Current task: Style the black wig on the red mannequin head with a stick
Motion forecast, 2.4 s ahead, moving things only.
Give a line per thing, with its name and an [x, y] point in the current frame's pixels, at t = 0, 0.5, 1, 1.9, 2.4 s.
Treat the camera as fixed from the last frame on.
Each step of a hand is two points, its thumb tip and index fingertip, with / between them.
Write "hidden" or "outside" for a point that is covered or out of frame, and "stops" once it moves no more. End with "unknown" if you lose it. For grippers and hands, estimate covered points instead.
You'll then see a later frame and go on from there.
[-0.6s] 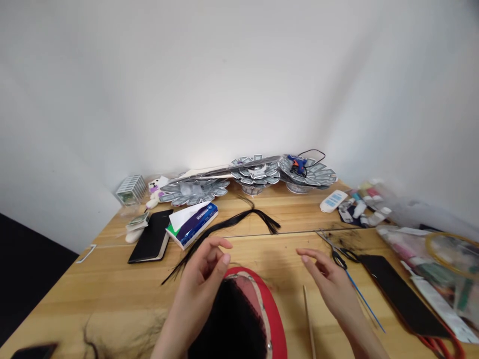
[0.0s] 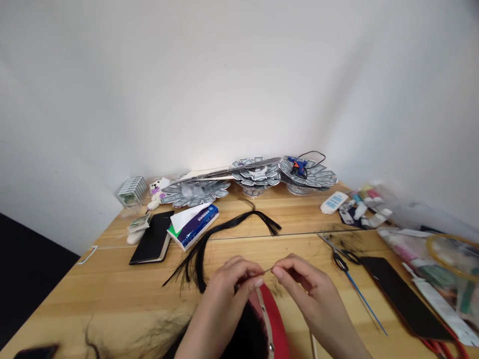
thin wooden stick: [313, 341] [313, 341] [313, 341] [313, 341] [317, 320]
small strand of black hair: [266, 270] [260, 271] [254, 261] hidden hidden
left hand: [260, 278]/[267, 279] [265, 277]/[265, 279] [261, 263]/[245, 267] unknown
right hand: [272, 266]/[272, 281] [260, 269]/[253, 279] [265, 266]/[258, 265] [306, 283]/[313, 298] [310, 302]/[314, 311]

